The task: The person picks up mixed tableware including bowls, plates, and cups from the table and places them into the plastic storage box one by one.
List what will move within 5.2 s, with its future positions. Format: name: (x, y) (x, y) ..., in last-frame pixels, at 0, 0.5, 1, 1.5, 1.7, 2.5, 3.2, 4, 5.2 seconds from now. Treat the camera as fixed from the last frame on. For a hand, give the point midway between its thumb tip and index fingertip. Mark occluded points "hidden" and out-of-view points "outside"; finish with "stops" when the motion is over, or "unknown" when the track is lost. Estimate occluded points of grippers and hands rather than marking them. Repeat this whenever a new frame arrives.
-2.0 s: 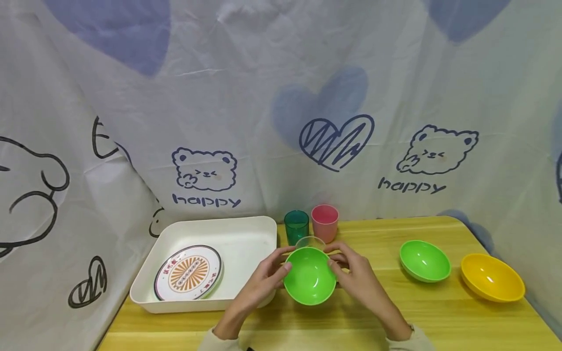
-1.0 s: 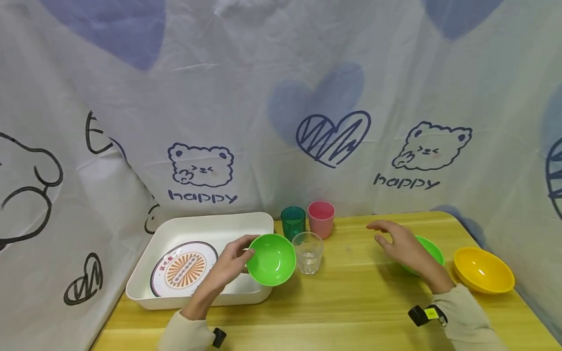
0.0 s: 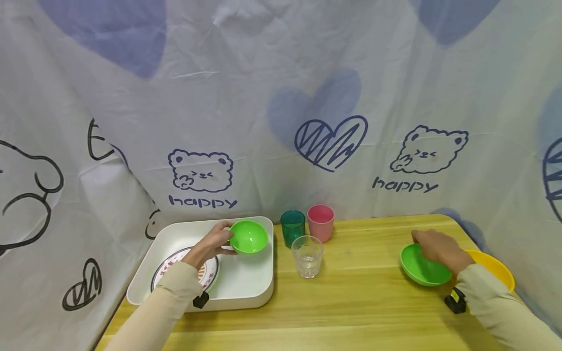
green plastic bowl: (425, 265) (416, 265) (414, 261) (425, 244) (428, 238) (444, 224) (426, 225) (396, 226) (355, 239)
left hand: (236, 229) (235, 234) (240, 236) (238, 230) (232, 221) (212, 210) (229, 215) (248, 218) (281, 229)
right hand: (411, 244) (414, 245) (419, 244) (435, 230) (442, 226) (461, 223) (443, 222) (412, 219) (368, 225)

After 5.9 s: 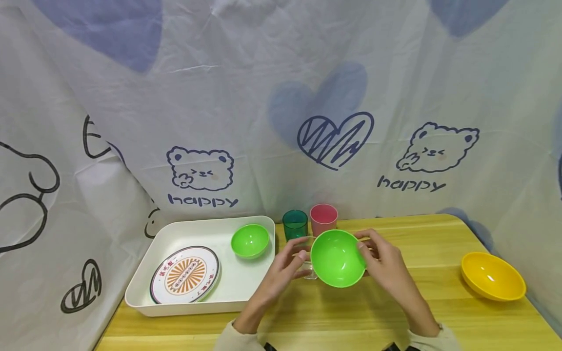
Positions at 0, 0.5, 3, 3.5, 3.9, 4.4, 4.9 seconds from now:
green plastic bowl: (338, 258) (327, 265) (252, 236) (251, 240) stops
yellow plastic bowl: (493, 276) (493, 276) hidden (480, 284) (474, 270) (469, 250) (462, 238)
left hand: (304, 241) (312, 245) (242, 220) (237, 229) (239, 229) (231, 219) (218, 211)
right hand: (349, 238) (338, 244) unknown

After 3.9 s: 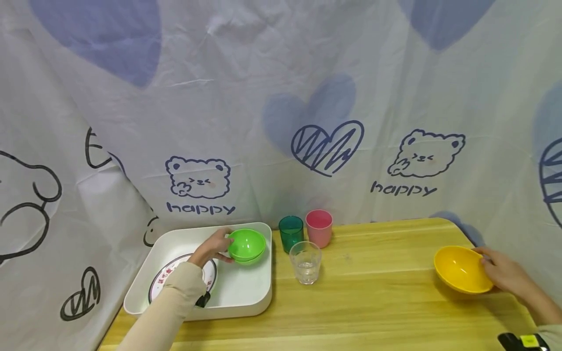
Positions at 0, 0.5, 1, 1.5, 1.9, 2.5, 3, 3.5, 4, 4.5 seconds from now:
yellow plastic bowl: (464, 270) (457, 250) (450, 239) (444, 234) (436, 232) (414, 234) (397, 235) (378, 240) (360, 246) (341, 257)
left hand: (236, 235) (229, 225) (216, 217) (210, 216) (211, 216) (229, 218) (249, 221) (266, 226) (282, 232) (296, 238)
right hand: (465, 251) (465, 235) (462, 227) (459, 226) (448, 224) (427, 223) (409, 222) (389, 225) (370, 229) (349, 236)

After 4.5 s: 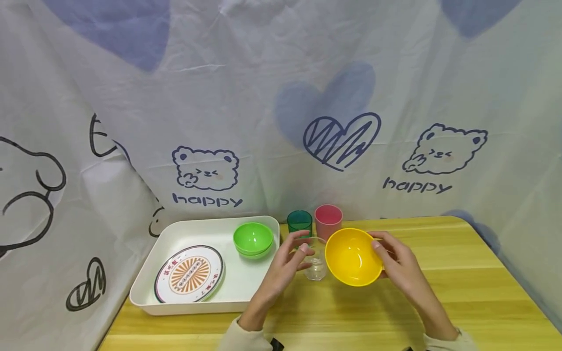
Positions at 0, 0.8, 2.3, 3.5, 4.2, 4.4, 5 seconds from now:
yellow plastic bowl: (354, 256) (337, 269) (255, 233) stops
clear plastic cup: (314, 258) (314, 258) (316, 261) (320, 260) (335, 242) (337, 235) (334, 236)
left hand: (306, 235) (318, 244) (241, 218) (238, 223) (245, 209) (248, 210) (273, 221)
right hand: (362, 234) (345, 245) (319, 250) (317, 249) (332, 235) stops

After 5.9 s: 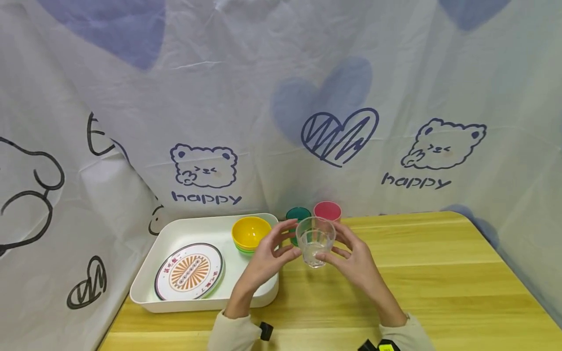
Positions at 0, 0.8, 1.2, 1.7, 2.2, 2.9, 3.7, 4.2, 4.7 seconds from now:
clear plastic cup: (315, 242) (288, 242) (253, 245) (250, 267) (247, 269) (243, 273) stops
pink plastic cup: (328, 212) (328, 212) (328, 212) (326, 219) (327, 219) (339, 217) (362, 215) (363, 214) (352, 219)
left hand: (296, 232) (288, 234) (262, 235) (255, 248) (250, 255) (246, 259) (231, 230) (235, 218) (249, 219)
right hand: (318, 234) (304, 236) (317, 214) (324, 208) (326, 210) (339, 209) (363, 208) (364, 209) (353, 213)

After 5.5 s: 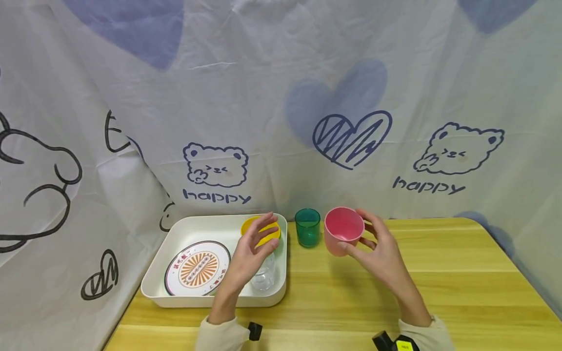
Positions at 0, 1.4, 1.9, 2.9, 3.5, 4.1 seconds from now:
pink plastic cup: (343, 230) (310, 253) (287, 243) (257, 251) stops
teal translucent cup: (307, 227) (307, 227) (307, 227) (307, 227) (318, 225) (360, 215)
left hand: (274, 224) (301, 241) (280, 233) (253, 237) (253, 242) (246, 218)
right hand: (344, 225) (313, 242) (316, 230) (307, 216) (317, 215) (359, 207)

